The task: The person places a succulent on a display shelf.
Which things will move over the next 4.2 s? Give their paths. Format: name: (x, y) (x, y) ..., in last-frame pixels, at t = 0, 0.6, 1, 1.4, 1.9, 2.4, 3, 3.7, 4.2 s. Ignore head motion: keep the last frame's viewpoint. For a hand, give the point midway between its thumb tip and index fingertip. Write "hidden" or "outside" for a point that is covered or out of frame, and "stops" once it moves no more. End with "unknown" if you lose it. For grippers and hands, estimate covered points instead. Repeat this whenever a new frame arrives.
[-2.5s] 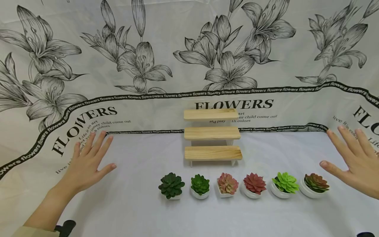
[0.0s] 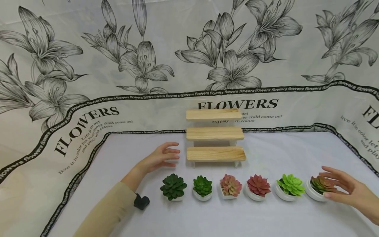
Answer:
red-green succulent in round white pot: (320, 188) (320, 188) (321, 187) (318, 164) (284, 131) (249, 117) (218, 109) (201, 107) (201, 107)
left hand: (183, 149) (192, 152) stops
right hand: (323, 176) (320, 177) (321, 181) (319, 160) (289, 130) (252, 115) (221, 108) (205, 105) (216, 110)

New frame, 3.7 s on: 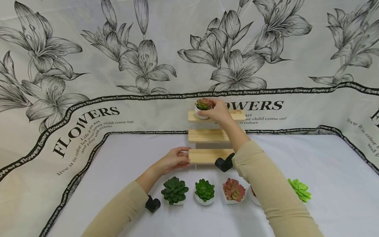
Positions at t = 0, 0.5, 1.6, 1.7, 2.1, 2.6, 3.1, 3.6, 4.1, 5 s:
lime green succulent in round white pot: (297, 191) (297, 191) (297, 191) (297, 191) (297, 191) (297, 191) (297, 191) (297, 191) (295, 193) (293, 182)
right hand: (208, 106) (219, 111) (257, 139) (261, 142) (277, 156) (295, 167) (305, 176) (299, 185) (297, 188) (294, 179)

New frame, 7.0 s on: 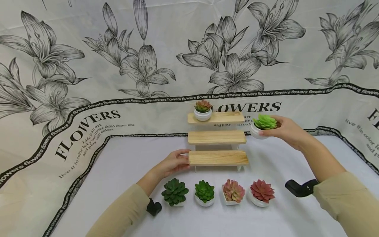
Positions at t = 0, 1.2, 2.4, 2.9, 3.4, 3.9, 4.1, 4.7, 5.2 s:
lime green succulent in round white pot: (264, 126) (232, 111) (228, 108) stops
right hand: (266, 124) (236, 109) (242, 104) (261, 113) (272, 145) (274, 174) (271, 180) (268, 187) (266, 192)

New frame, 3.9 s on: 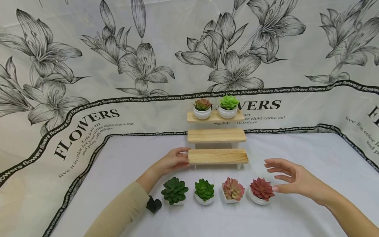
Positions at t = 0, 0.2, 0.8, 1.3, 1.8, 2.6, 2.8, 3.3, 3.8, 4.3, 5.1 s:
dark red succulent in round white pot: (261, 190) (261, 190) (261, 190) (260, 191) (260, 190) (259, 180) (259, 174) (249, 157) (233, 139) (216, 130) (208, 129)
right hand: (273, 172) (271, 178) (268, 185) (266, 190) (265, 190) (264, 178) (263, 172) (253, 156) (237, 138) (221, 130) (214, 129)

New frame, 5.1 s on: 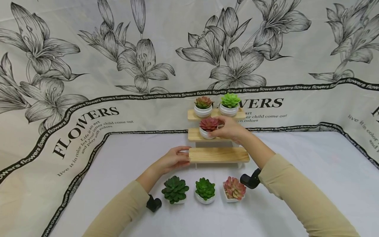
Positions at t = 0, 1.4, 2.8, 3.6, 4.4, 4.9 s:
pink succulent in square white pot: (234, 189) (234, 189) (234, 190) (236, 182) (244, 138) (235, 127)
right hand: (215, 128) (241, 152) (240, 190) (244, 181) (251, 138) (242, 128)

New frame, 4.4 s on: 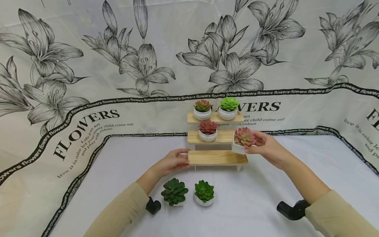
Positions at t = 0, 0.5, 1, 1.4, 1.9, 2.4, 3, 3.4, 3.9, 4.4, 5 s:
pink succulent in square white pot: (243, 140) (233, 129) stops
small green succulent in round white pot: (204, 193) (204, 193) (204, 193) (204, 193) (204, 193) (204, 193) (204, 193) (204, 193) (203, 193) (203, 193) (208, 170)
right hand: (250, 140) (241, 131) (239, 129) (242, 130) (249, 139) (242, 157) (227, 178) (217, 188) (209, 192) (209, 191) (215, 169)

